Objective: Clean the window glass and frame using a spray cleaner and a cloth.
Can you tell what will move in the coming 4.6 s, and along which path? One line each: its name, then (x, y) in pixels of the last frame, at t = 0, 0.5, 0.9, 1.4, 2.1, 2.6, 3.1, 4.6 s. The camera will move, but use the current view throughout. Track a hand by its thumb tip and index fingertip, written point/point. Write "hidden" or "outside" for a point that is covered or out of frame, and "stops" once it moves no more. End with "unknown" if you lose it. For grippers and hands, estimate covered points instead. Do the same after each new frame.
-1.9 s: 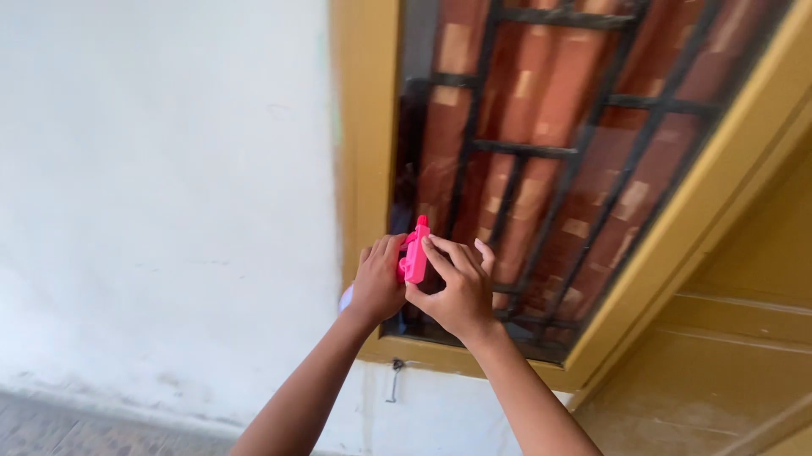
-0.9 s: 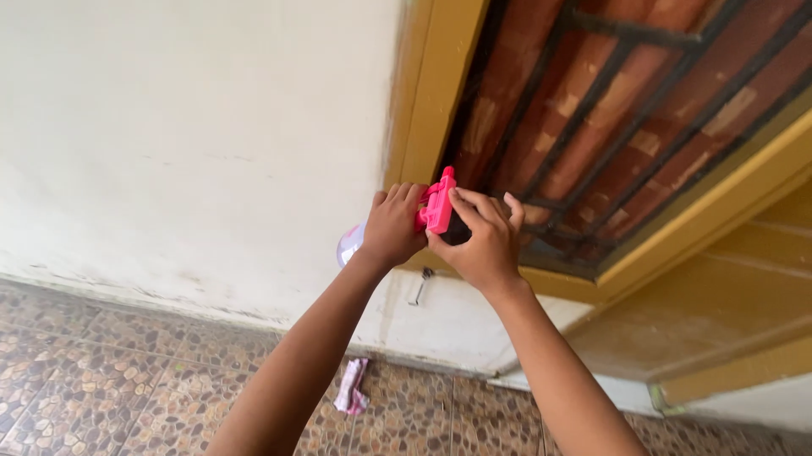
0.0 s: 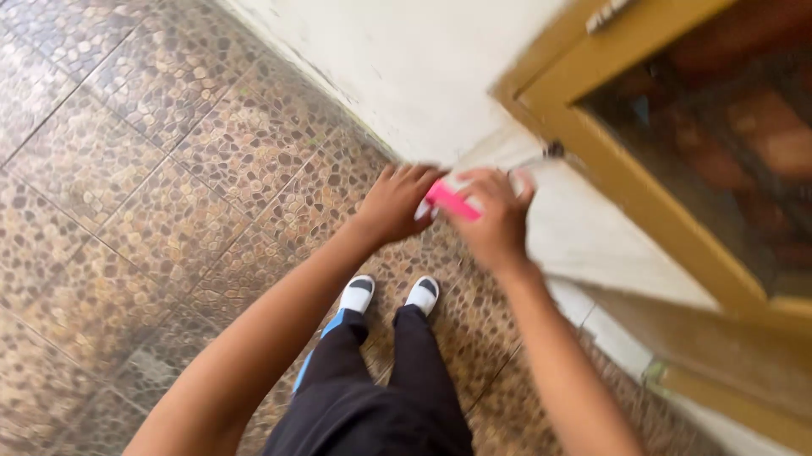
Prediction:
spray bottle with pink trigger head: (438, 203) (367, 216) (368, 211) (363, 213) stops
pink and white checked cloth: (407, 230) (407, 230) (407, 230) (407, 230) (407, 230) (407, 230) (407, 230) (403, 204)
left hand: (431, 211)/(444, 167) (375, 236)/(372, 214) (372, 231)/(371, 220) (376, 202)/(369, 194) (361, 204)/(359, 189) (369, 201)/(373, 176) (377, 200)/(380, 176) (399, 217)/(390, 204)
right hand: (438, 208)/(458, 198) (382, 230)/(384, 223) (380, 227)/(377, 220) (382, 194)/(375, 189) (382, 203)/(371, 183) (394, 195)/(382, 175) (398, 197)/(389, 177) (417, 209)/(413, 192)

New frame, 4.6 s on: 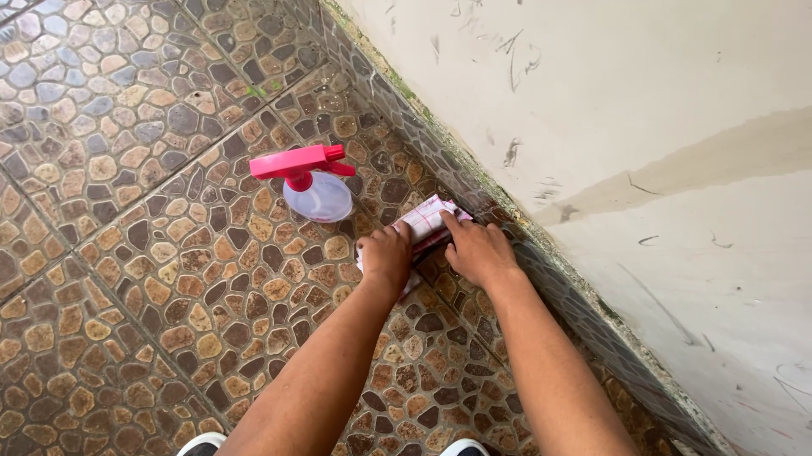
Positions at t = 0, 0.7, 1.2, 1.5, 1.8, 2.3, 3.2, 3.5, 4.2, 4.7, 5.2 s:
pink and white checked cloth: (421, 232) (403, 270) (403, 272) (408, 290) (406, 279) (383, 273) (390, 264) (397, 265) (402, 264) (399, 260) (393, 261)
left hand: (407, 255)/(395, 227) (395, 279)/(384, 254) (365, 297)/(366, 251) (372, 275)/(361, 250) (384, 315)/(383, 259) (371, 282)/(361, 249) (374, 277)/(373, 245) (386, 287)/(385, 222) (392, 286)/(393, 231) (373, 266)/(387, 228) (383, 267)/(380, 235)
right hand: (450, 248)/(447, 212) (425, 293)/(403, 243) (433, 295)/(425, 259) (434, 304)/(426, 280) (425, 301)/(414, 268) (396, 288)/(393, 258) (398, 252)/(380, 228) (411, 267)/(407, 225) (409, 289)/(414, 264) (380, 292)/(392, 239) (398, 275)/(397, 228)

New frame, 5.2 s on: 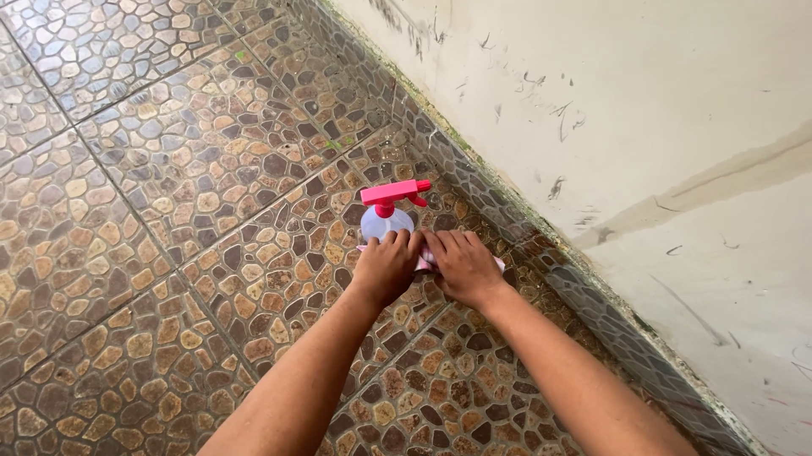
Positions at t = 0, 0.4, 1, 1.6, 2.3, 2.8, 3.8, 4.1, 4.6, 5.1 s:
pink and white checked cloth: (425, 258) (435, 254) (454, 249) (468, 246) hidden hidden hidden hidden hidden hidden
left hand: (415, 265)/(412, 236) (426, 268)/(420, 231) (433, 252)/(435, 227) (432, 249)/(449, 199) unknown
right hand: (429, 272)/(428, 230) (446, 266)/(444, 226) (472, 246)/(458, 223) (499, 251)/(476, 214) unknown

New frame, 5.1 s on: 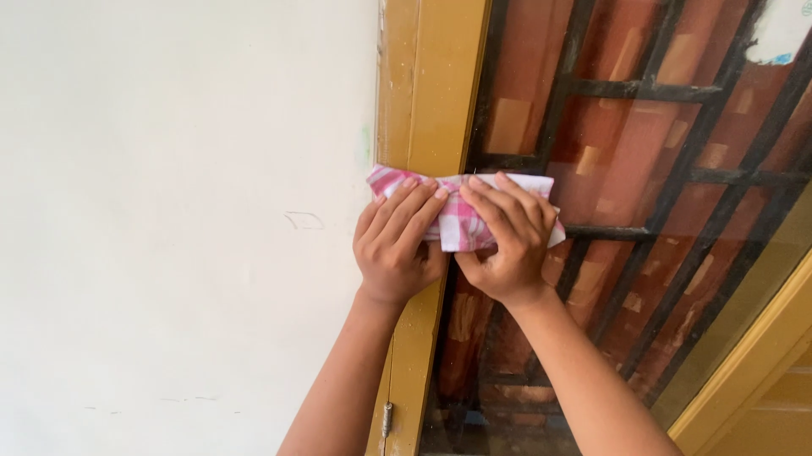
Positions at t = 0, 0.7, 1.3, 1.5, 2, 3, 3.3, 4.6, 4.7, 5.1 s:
pink and white checked cloth: (458, 212) (453, 253) (489, 202) (481, 242) (514, 210) (494, 267) (490, 216) (465, 242) (464, 251) (458, 317)
left hand: (424, 223)/(441, 192) (416, 280)/(408, 227) (375, 253)/(378, 207) (378, 259)/(380, 211) (370, 256)/(382, 212) (375, 252)/(385, 215) (367, 252)/(382, 217) (356, 261)/(374, 226) stops
right hand: (456, 230)/(463, 190) (449, 261)/(431, 240) (471, 212)/(452, 182) (463, 247)/(447, 227) (487, 214)/(474, 184) (468, 269)/(440, 251) (467, 215)/(444, 188) (432, 246)/(408, 212) (429, 256)/(406, 225) (422, 320)/(398, 303)

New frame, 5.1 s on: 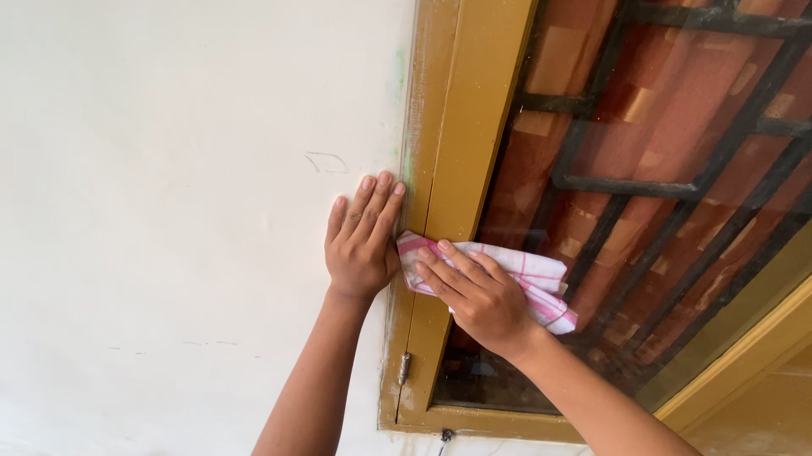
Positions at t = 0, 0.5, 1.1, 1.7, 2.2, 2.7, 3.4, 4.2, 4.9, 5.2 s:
pink and white checked cloth: (485, 279) (514, 182) (480, 278) (483, 245) (501, 263) (487, 252) (516, 203) (487, 296) (468, 254) (469, 291)
left hand: (380, 217)/(398, 184) (371, 225)/(393, 185) (386, 221)/(392, 186) (386, 219)/(394, 185) (373, 227)/(393, 188) (375, 225)/(390, 187) (365, 229)/(386, 187) (370, 230)/(390, 190) (378, 223)/(384, 190) (371, 229)/(386, 193)
right hand: (445, 280)/(421, 262) (475, 172)/(447, 147) (446, 276)/(417, 264) (441, 240)/(426, 225) (463, 261)/(448, 247) (445, 250)/(426, 235) (477, 201)/(451, 175) (440, 299)/(417, 283) (420, 250)/(405, 238) (424, 292)/(405, 280)

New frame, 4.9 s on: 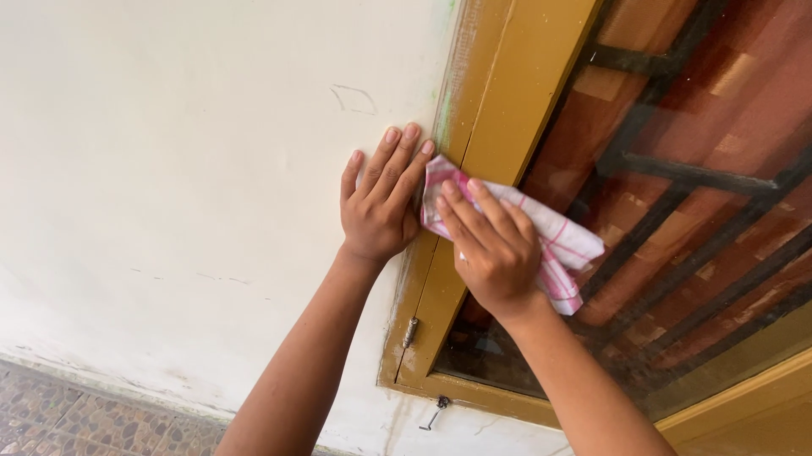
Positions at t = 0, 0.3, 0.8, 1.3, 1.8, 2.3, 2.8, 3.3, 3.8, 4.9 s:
pink and white checked cloth: (507, 229) (498, 270) (560, 236) (529, 266) (566, 270) (512, 246) (483, 320) (507, 268) (486, 320) (525, 265)
left hand: (412, 176)/(426, 139) (402, 182)/(427, 142) (399, 190)/(423, 144) (408, 192)/(426, 149) (404, 220)/(413, 182) (405, 228)/(416, 193) (402, 233)/(416, 201) stops
right hand: (453, 215)/(439, 199) (447, 262)/(429, 245) (506, 226)/(478, 209) (484, 251)/(465, 231) (525, 255)/(504, 234) (473, 234)/(456, 212) (444, 320)/(422, 302) (457, 253)/(445, 239) (437, 319)/(421, 304) (471, 256)/(458, 243)

